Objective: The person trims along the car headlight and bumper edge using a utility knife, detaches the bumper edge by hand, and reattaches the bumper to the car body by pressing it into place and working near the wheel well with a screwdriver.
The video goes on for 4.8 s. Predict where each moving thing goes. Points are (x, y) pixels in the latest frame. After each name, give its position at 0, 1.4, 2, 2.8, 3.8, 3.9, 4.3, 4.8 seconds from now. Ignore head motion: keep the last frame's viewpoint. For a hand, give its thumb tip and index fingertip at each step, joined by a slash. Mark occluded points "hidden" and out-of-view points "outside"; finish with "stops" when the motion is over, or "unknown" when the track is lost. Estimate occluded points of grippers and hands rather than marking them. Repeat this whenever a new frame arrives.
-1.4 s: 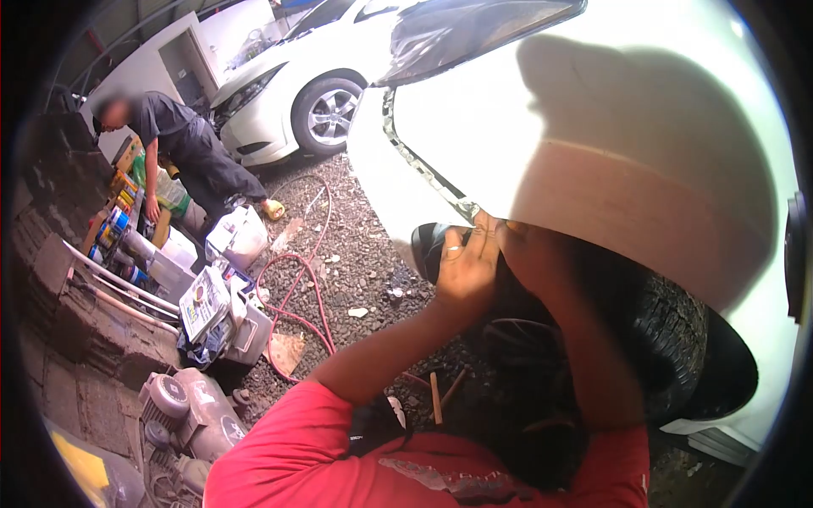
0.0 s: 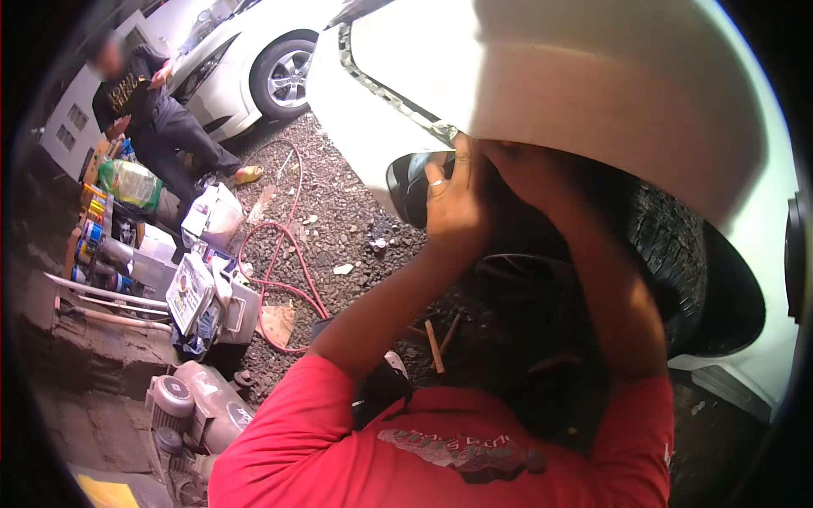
white front bumper: (362, 121) (339, 164) (285, 87) (281, 84) (280, 100) (277, 104) (292, 103) (363, 170)
left hand: (485, 185)/(479, 146) (360, 168)/(351, 139) (383, 153)/(367, 118) (368, 169)/(358, 129) (365, 183)/(360, 133) (365, 184)/(362, 133) (365, 178)/(366, 127) (372, 182)/(370, 139)
right hand: (473, 138)/(490, 108) (477, 136)/(481, 119) (489, 164)/(487, 138) (489, 172)/(492, 167) (486, 167)/(497, 160) (485, 166)/(495, 159) (479, 169)/(489, 164) (478, 173)/(492, 175)

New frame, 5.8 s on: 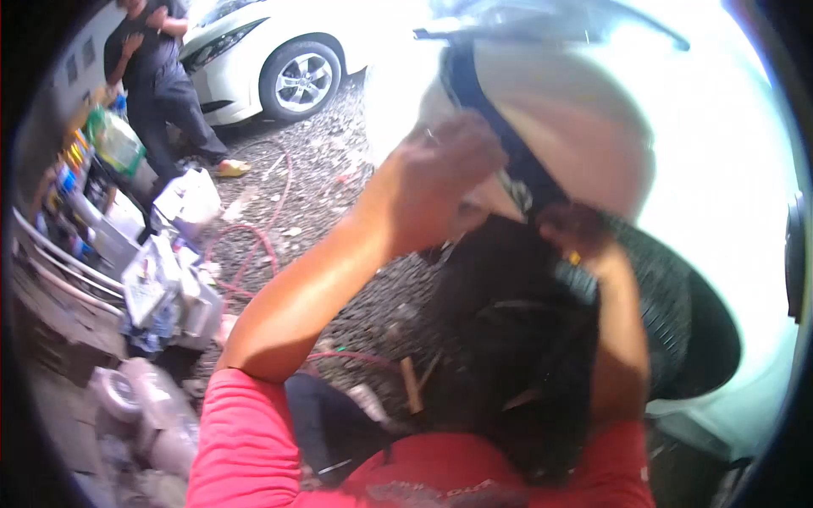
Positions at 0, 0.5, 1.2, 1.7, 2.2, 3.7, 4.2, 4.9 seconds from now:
white front bumper: (404, 104) (375, 114) (385, 95) (385, 97) (409, 88) (459, 142) (453, 140) (452, 137)
yellow-handled screwdriver: (574, 257) (588, 246) (598, 237) (587, 231) (575, 223) hidden hidden hidden
left hand: (475, 199)/(494, 152) (472, 202)/(487, 160) (464, 209)/(477, 162) (466, 205)/(484, 160) (483, 196)/(505, 155) (522, 274)/(525, 222) (548, 256)/(533, 188) (545, 261)/(532, 186)
right hand: (542, 229)/(544, 220) (566, 238)/(563, 223) (568, 238)/(572, 232) (557, 232)/(562, 220) (546, 229)/(546, 221) (550, 229)/(549, 210) (564, 223)/(555, 211) (553, 218)/(552, 215)

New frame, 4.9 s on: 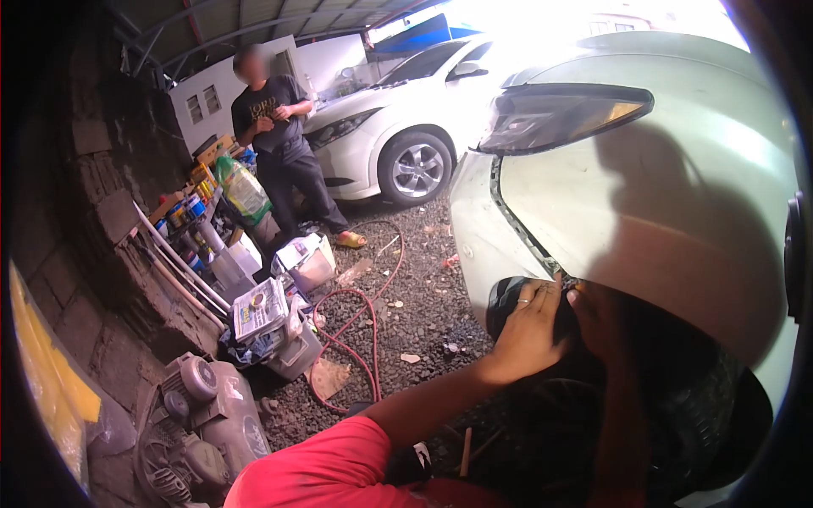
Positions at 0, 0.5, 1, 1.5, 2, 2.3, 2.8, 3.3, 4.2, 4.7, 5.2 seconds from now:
left hand: (565, 336)/(550, 271) (567, 336)/(558, 284) (535, 298)/(569, 257) (522, 287)/(566, 260) (532, 294)/(570, 273) (537, 293)/(572, 268) (565, 320)/(551, 281) (557, 330)/(562, 294) (564, 312)/(569, 290) (578, 322)/(571, 317) (569, 323)/(566, 312)
right hand: (572, 297)/(575, 296) (575, 304)/(582, 287) (621, 305)/(621, 293) (641, 304)/(648, 294) (633, 291)/(637, 280) (635, 296)/(643, 287) (621, 305)/(627, 298) (613, 313)/(616, 301) (601, 308)/(605, 287) (563, 320)/(565, 298) (550, 293)/(559, 284)

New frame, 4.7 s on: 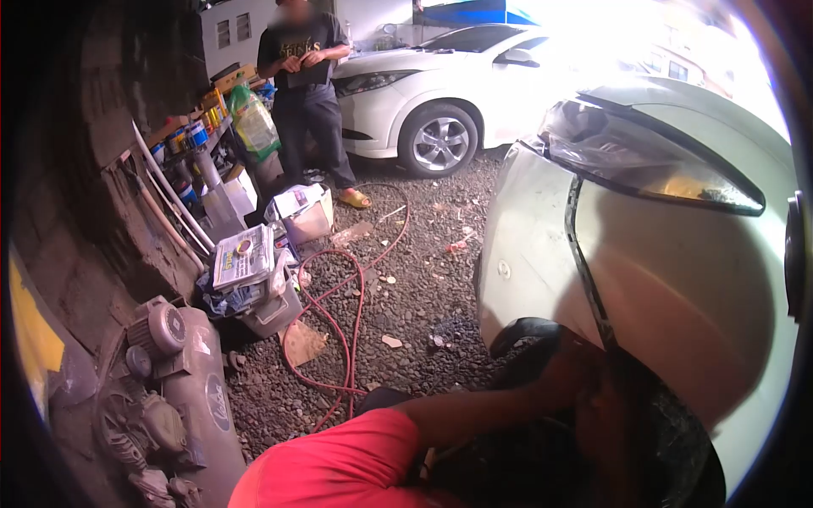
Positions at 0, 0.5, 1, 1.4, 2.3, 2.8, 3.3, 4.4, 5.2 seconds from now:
white front bumper: (531, 257) (522, 257) (522, 254) (520, 255) (521, 257) (520, 266) (524, 259) (541, 282) (506, 334)
yellow-handled screwdriver: hidden (585, 347) (585, 347) (582, 348) (586, 346) (600, 359) (595, 347) (596, 437) (453, 480)
left hand: (592, 375)/(587, 367) (582, 371)/(582, 359) (579, 362)/(577, 349) (585, 362)/(583, 351) (586, 353)/(585, 344) (582, 353)/(581, 345) (587, 350)/(586, 344) (587, 365)/(598, 326) (591, 356)/(595, 305)
right hand: (589, 382)/(596, 356) (582, 346)/(593, 339) (592, 351)/(601, 326) (590, 353)/(597, 317) (594, 336)/(593, 322) (604, 344)/(612, 318) (593, 322)/(593, 336) (585, 424)/(600, 377) (458, 487)/(457, 484)

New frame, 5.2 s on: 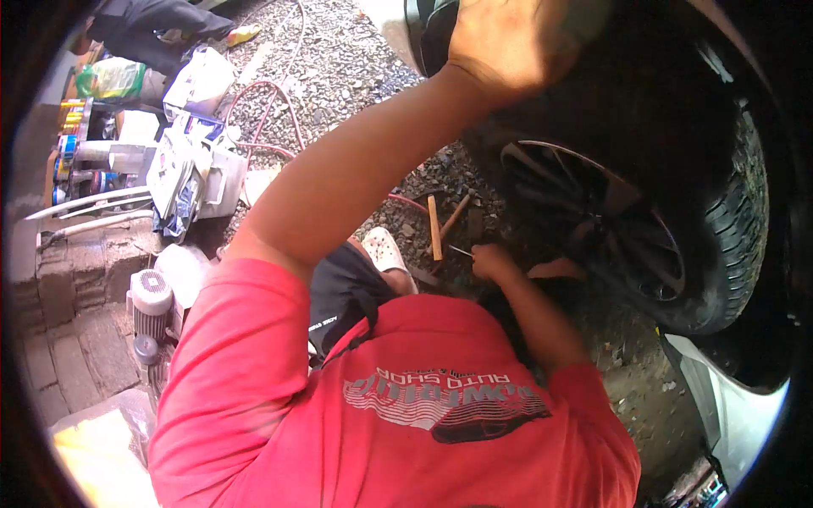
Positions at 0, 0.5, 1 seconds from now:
white front bumper: (391, 25) (381, 13) outside

